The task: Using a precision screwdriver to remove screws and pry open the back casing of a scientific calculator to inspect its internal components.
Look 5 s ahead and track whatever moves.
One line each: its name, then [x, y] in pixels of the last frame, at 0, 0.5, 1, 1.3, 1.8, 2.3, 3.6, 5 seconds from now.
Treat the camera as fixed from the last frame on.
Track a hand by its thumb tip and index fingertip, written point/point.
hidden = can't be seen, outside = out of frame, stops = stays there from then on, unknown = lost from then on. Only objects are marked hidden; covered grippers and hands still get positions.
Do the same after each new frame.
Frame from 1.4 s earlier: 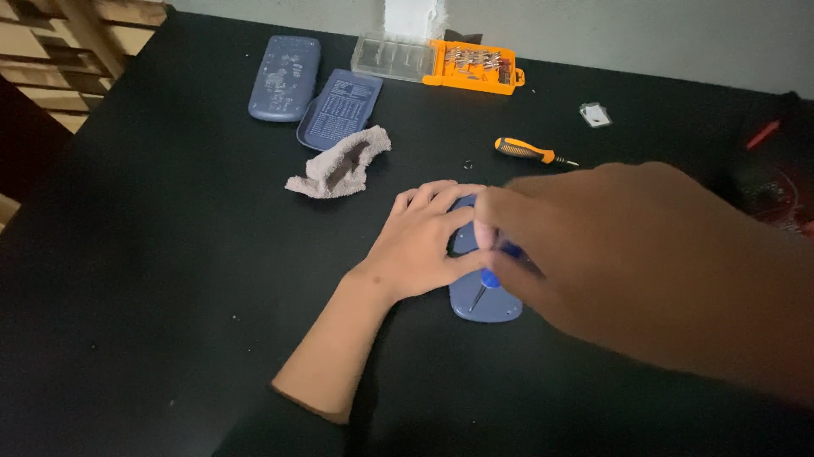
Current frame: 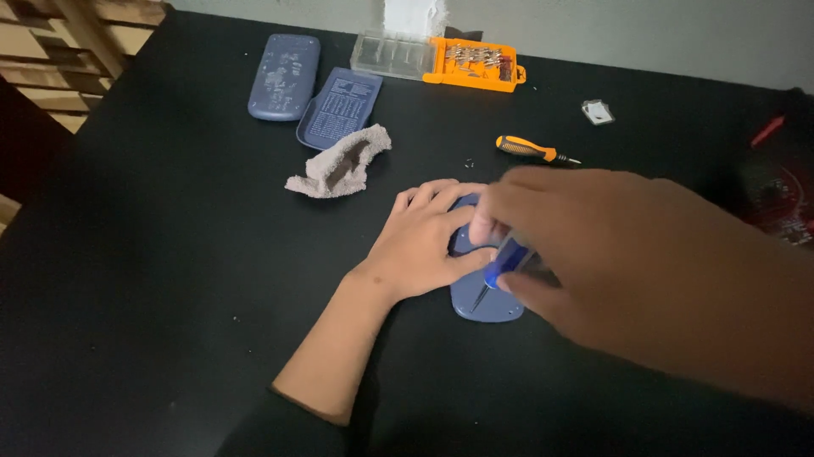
blue and grey screwdriver: [506, 261] [507, 259] [512, 270] [504, 258] [511, 263] [547, 266] [572, 219] [608, 208]
blue calculator back casing: [478, 269] [478, 269] [478, 269] [478, 269] [478, 269] [478, 269] [478, 269] [537, 244]
left hand: [493, 254]/[499, 221] [497, 257]/[502, 224] [496, 255]/[501, 215] [497, 253]/[503, 219] [495, 258]/[498, 221] [496, 248]/[499, 208] [470, 325]/[476, 174] [544, 260]/[555, 238]
right hand: [508, 286]/[496, 255] [494, 270]/[505, 262] [511, 263]/[504, 262] [496, 284]/[494, 262] [498, 294]/[479, 267] [509, 275]/[516, 234] [562, 198]/[550, 187] [583, 175]/[562, 164]

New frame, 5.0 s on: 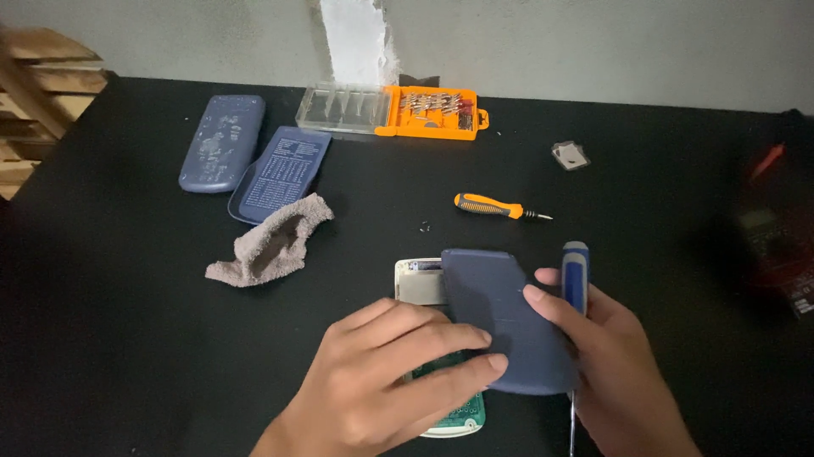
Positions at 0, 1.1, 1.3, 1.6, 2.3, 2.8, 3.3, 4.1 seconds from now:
blue and grey screwdriver: [575, 294] [575, 299] [592, 308] [600, 311] [597, 305] [596, 306] [652, 299] [660, 277]
blue calculator back casing: [506, 320] [466, 289] [469, 298] [490, 310] [492, 306] [494, 309] [556, 301] [544, 299]
left hand: [489, 386]/[497, 361] [393, 272]/[395, 259] [398, 271]/[402, 265] [405, 273]/[416, 266] [395, 267]/[422, 278] [405, 278]/[419, 252] [343, 258]/[355, 236] [385, 402]/[386, 392]
right hand: [541, 254]/[518, 236] [554, 267]/[527, 257] [567, 265]/[539, 257] [581, 265]/[554, 262] [575, 258]/[559, 267] [573, 264]/[566, 279] [594, 274]/[596, 291] [628, 269]/[640, 282]

